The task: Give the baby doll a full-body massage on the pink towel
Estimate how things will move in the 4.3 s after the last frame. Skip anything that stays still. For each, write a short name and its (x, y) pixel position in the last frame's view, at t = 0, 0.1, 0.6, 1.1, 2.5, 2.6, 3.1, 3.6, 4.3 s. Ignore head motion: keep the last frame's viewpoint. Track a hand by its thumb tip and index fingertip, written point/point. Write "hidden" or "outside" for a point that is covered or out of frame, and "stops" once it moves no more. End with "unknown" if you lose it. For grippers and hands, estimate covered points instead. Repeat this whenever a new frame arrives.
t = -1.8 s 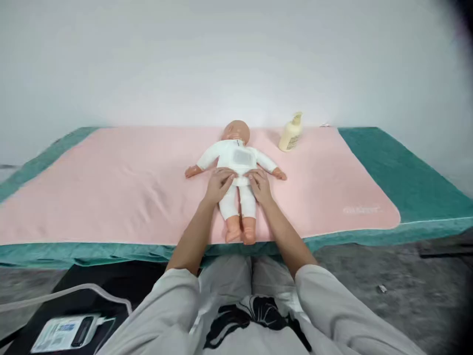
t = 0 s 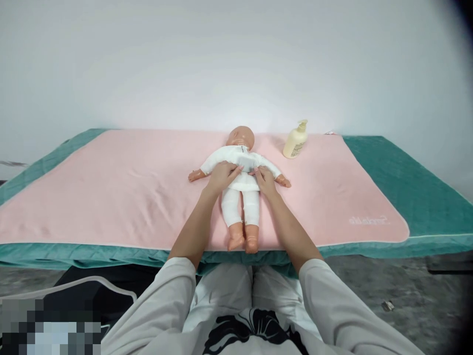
left hand: (244, 166)/(240, 176) (246, 161)/(239, 174) (241, 163)/(244, 167) (244, 152)/(243, 160) (242, 157)/(244, 156) (242, 157)/(243, 157) (239, 158)/(241, 156) (238, 171)/(241, 174) (242, 175)/(242, 184)
right hand: (256, 168)/(249, 176) (256, 165)/(249, 175) (258, 164)/(250, 165) (256, 157)/(247, 160) (250, 159)/(244, 156) (250, 159)/(243, 156) (252, 162)/(245, 157) (261, 175)/(252, 172) (251, 179)/(245, 183)

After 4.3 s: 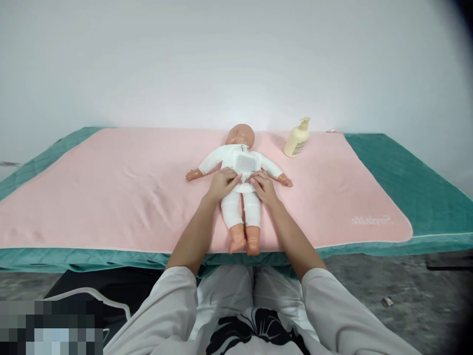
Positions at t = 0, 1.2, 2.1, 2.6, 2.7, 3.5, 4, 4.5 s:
left hand: (242, 175)/(242, 184) (239, 173)/(241, 177) (239, 174)/(242, 172) (240, 176)/(243, 169) (240, 176)/(243, 169) (242, 156)/(243, 159) stops
right hand: (252, 179)/(245, 183) (253, 178)/(248, 175) (255, 176)/(249, 173) (254, 175)/(248, 168) (254, 176)/(247, 168) (250, 159)/(244, 159) stops

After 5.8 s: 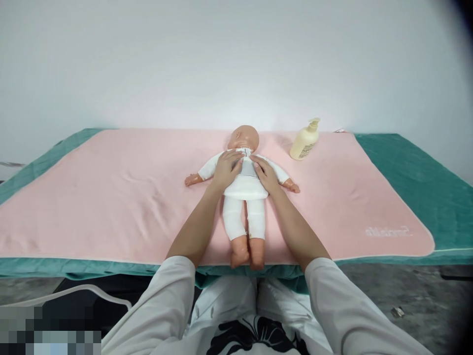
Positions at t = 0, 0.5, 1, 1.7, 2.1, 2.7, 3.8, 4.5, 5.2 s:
left hand: (241, 160)/(246, 156) (243, 185)/(249, 184) (243, 191)/(247, 194) (244, 189)/(248, 188) (242, 188)/(247, 188) (240, 184)/(247, 182) (244, 175)/(247, 173) (245, 163)/(248, 162) (242, 165)/(246, 160)
right hand: (254, 164)/(248, 157) (264, 180)/(256, 173) (258, 191)/(250, 192) (257, 189)/(250, 186) (257, 190)/(251, 185) (257, 187)/(250, 183) (258, 174)/(250, 171) (255, 166)/(248, 163) (256, 166)/(248, 161)

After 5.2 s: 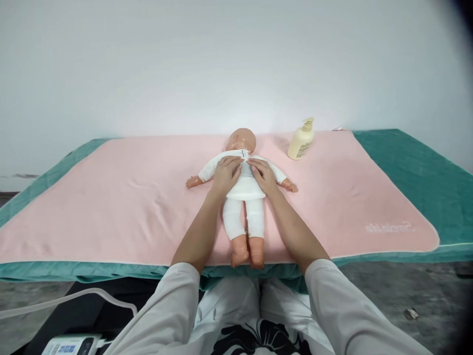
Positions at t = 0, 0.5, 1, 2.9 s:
right hand: (252, 167)/(246, 163) (251, 167)/(245, 164) (250, 169)/(244, 161) (241, 150)/(250, 155)

